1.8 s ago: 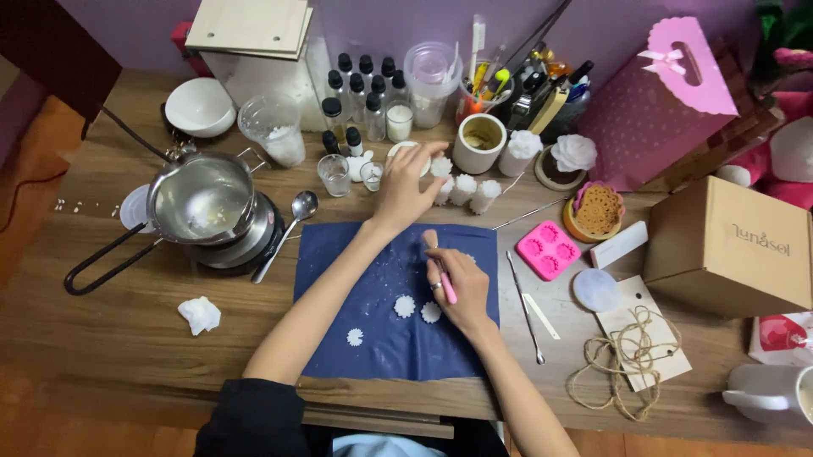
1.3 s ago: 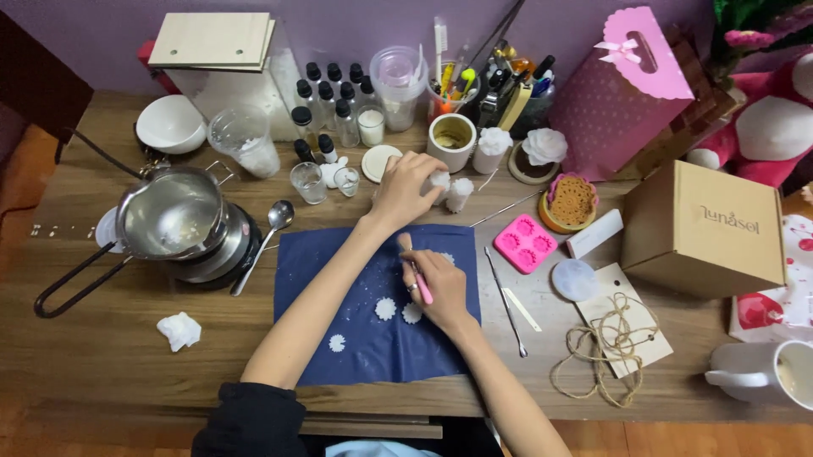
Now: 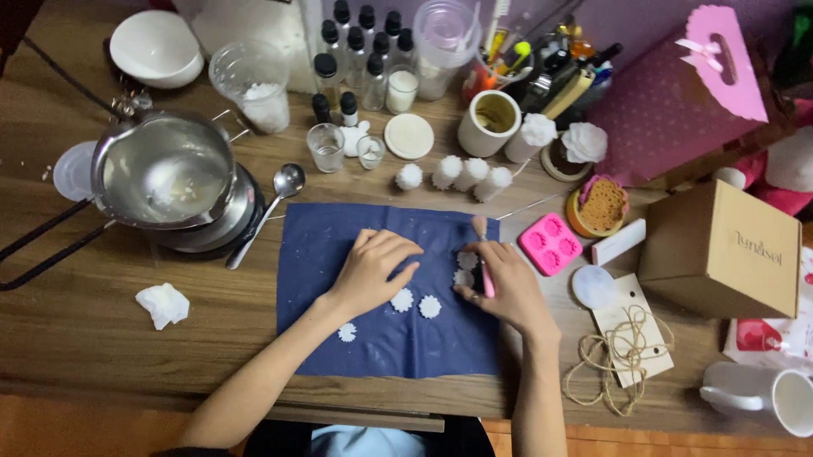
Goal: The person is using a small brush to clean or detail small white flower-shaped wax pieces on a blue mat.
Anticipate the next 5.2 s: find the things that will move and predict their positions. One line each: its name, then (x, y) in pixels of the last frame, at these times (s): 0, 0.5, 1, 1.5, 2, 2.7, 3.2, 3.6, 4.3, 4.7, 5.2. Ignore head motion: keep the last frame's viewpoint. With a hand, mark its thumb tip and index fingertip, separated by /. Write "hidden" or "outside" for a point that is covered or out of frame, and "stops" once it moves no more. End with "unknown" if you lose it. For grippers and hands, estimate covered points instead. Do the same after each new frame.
pink-handled small brush: (485, 264) (473, 262) (477, 251) (459, 296) (456, 299) (453, 299) (438, 295) (442, 300) (433, 300) (445, 309) (437, 306)
white wax flower: (467, 259) (444, 257) (420, 256) (422, 258) (424, 261) (415, 251) (413, 248) (412, 246) (412, 250) stops
left hand: (416, 263)/(421, 255) (426, 268)/(431, 249) (427, 262)/(430, 238) (421, 272)/(428, 250) (414, 260)/(419, 258) (411, 253)/(413, 246) (408, 247)/(409, 244) (406, 244)/(416, 235) (409, 249)/(414, 246) (413, 251)/(418, 250) (410, 249)/(422, 246)
right hand: (459, 292)/(463, 251) (436, 266)/(447, 264) (460, 238)/(454, 231) (421, 276)/(425, 262) (425, 272)/(430, 270) (427, 269)/(429, 270) (413, 271)/(415, 270) (417, 270)/(419, 269) (410, 270)/(412, 274) (418, 267)/(422, 278) (418, 274)/(420, 277)

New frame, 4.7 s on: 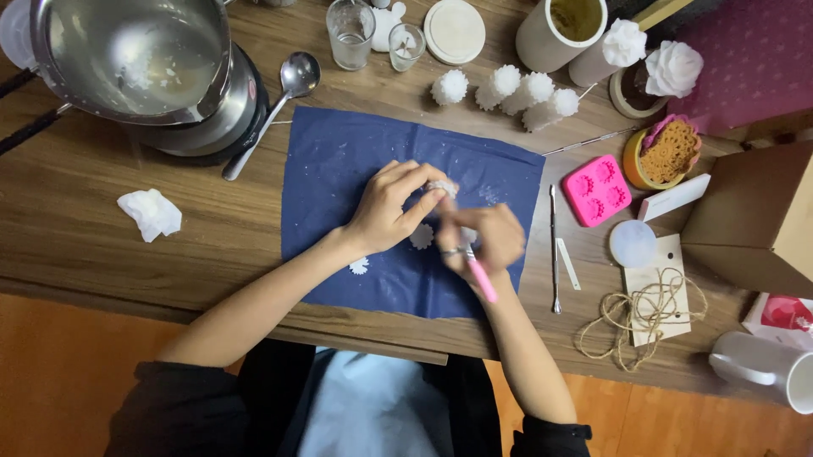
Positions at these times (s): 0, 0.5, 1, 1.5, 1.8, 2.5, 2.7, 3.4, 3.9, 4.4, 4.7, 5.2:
pink-handled small brush: (471, 258) (460, 252) (477, 244) (478, 241) (482, 244) (474, 236) (475, 233) (454, 240) (471, 240) (503, 226) (465, 249) (502, 236)
left hand: (446, 188)/(451, 187) (442, 186)/(457, 184) (438, 180)/(454, 165) (431, 177)/(436, 167) (426, 175)/(432, 141) (431, 177)/(440, 166) (430, 175)/(438, 164) (431, 178)/(437, 167) (433, 182)/(447, 167) (438, 197)/(450, 180) (430, 186)/(448, 171) (438, 192)/(446, 180)
right hand: (446, 207)/(449, 220) (443, 214)/(445, 218) (446, 227)/(462, 202) (457, 200)/(456, 207) (455, 200)/(457, 208) (439, 210)/(447, 208) (436, 204)/(445, 208) (419, 214)/(430, 222) (432, 212)/(448, 218) (481, 186)/(489, 197) (433, 212)/(443, 225) (466, 201)/(478, 212)

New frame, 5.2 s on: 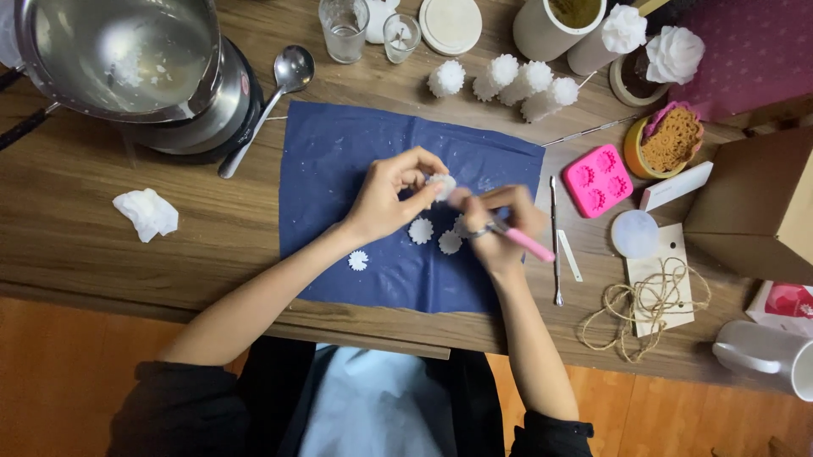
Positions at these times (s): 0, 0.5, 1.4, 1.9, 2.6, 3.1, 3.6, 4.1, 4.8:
pink-handled small brush: (504, 228) (513, 220) (486, 235) (512, 230) (489, 236) (507, 226) (488, 227) (469, 234) (486, 230)
right hand: (467, 194)/(479, 205) (485, 181)/(498, 195) (456, 199)/(468, 211) (481, 189)/(491, 203) (459, 194)/(472, 208) (487, 184)/(494, 199) (458, 188)/(467, 200) (431, 204)/(442, 213) (458, 188)/(464, 200)

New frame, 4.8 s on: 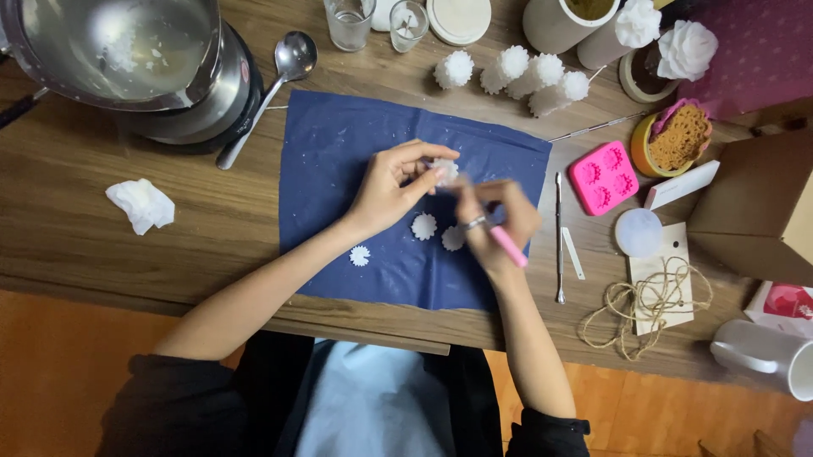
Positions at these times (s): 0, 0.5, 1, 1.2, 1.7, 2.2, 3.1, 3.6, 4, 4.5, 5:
pink-handled small brush: (493, 227) (479, 237) (484, 238) (507, 224) (501, 222) (544, 214) (552, 205) (540, 209) (536, 210) (550, 211) (547, 200)
white wax flower: (443, 173) (456, 175) (455, 177) (455, 185) (454, 188) (440, 165) (532, 57) (603, 68) (597, 84) (581, 89) (578, 92)
left hand: (442, 170)/(457, 155) (445, 191)/(462, 163) (443, 190)/(464, 170) (452, 195)/(468, 182) (440, 190)/(474, 163) (439, 168)/(452, 131) (540, 56)/(527, 58) (601, 91)/(617, 53) (594, 108)/(609, 72) (580, 109)/(597, 74) (585, 131)/(615, 87)
right hand: (465, 184)/(471, 196) (445, 203)/(456, 213) (448, 201)/(460, 214) (483, 182)/(492, 193) (463, 195)/(474, 201) (510, 159)/(521, 174) (542, 163)/(524, 184) (531, 172)/(522, 198) (528, 169)/(515, 193) (542, 168)/(525, 191) (543, 159)/(525, 179)

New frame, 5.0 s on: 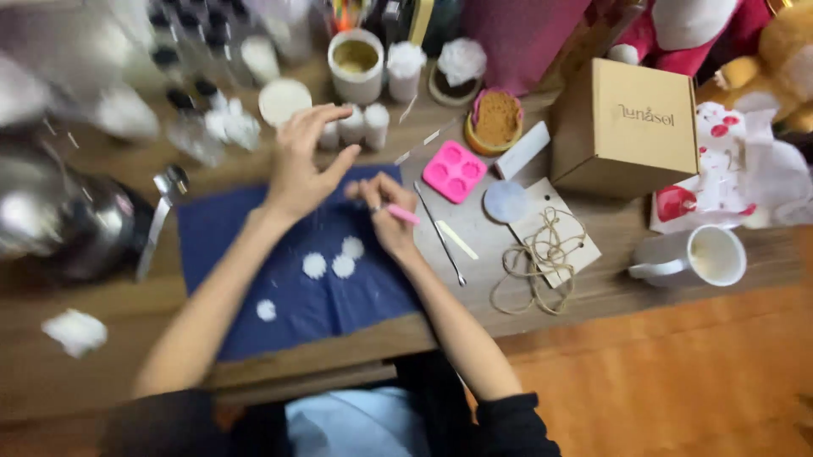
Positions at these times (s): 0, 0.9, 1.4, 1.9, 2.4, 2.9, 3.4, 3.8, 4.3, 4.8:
pink-handled small brush: (385, 206) (374, 213) (350, 264) (347, 274) (336, 271) (344, 250) (347, 244) (342, 246) (342, 254) (341, 259)
white wax flower: (343, 265) (314, 226) (301, 231) (306, 233) (297, 233) (288, 234) (303, 234) stops
left hand: (356, 147)/(351, 112) (319, 235)/(309, 212) (309, 245)/(300, 222) (308, 244)/(307, 221) (299, 235)/(307, 223) (299, 235)/(302, 230) (310, 245)/(303, 201) (316, 245)/(295, 196) (312, 241)/(301, 200) (315, 239)/(303, 206)
right hand: (362, 178)/(359, 198) (346, 206)/(355, 213) (323, 248)/(328, 249) (321, 250)/(322, 253) (307, 256)/(312, 257) (306, 250)/(315, 246) (308, 236)/(316, 233) (309, 231)/(316, 235) (307, 243)/(317, 244) (304, 250)/(315, 251)

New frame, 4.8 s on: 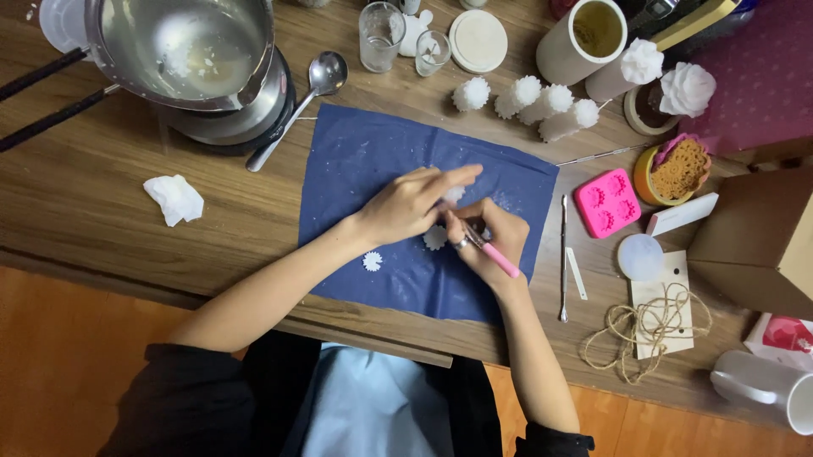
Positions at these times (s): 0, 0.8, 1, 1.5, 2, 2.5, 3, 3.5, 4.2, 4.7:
pink-handled small brush: (483, 244) (484, 244) (489, 246) (491, 242) (508, 232) (497, 233) (489, 244) (500, 235) (491, 257) (497, 255)
white wax flower: (452, 194) (454, 196) (455, 200) (453, 197) (451, 195) (449, 193) (445, 193) (458, 201) (441, 169) (555, 115)
left hand: (452, 202)/(477, 170) (453, 204)/(481, 174) (450, 207)/(481, 180) (449, 200)/(477, 185) (454, 200)/(482, 194) (453, 202)/(470, 171) (451, 198)/(468, 176) (457, 206)/(490, 177) (454, 159)/(479, 145) (554, 133)/(578, 107)
right hand: (446, 213)/(456, 219) (459, 208)/(465, 216) (461, 212)/(465, 218) (468, 206)/(470, 207) (469, 201)/(478, 201) (455, 208)/(462, 216) (457, 206)/(468, 212) (470, 200)/(479, 202) (470, 228)/(473, 228) (481, 223)/(485, 227)

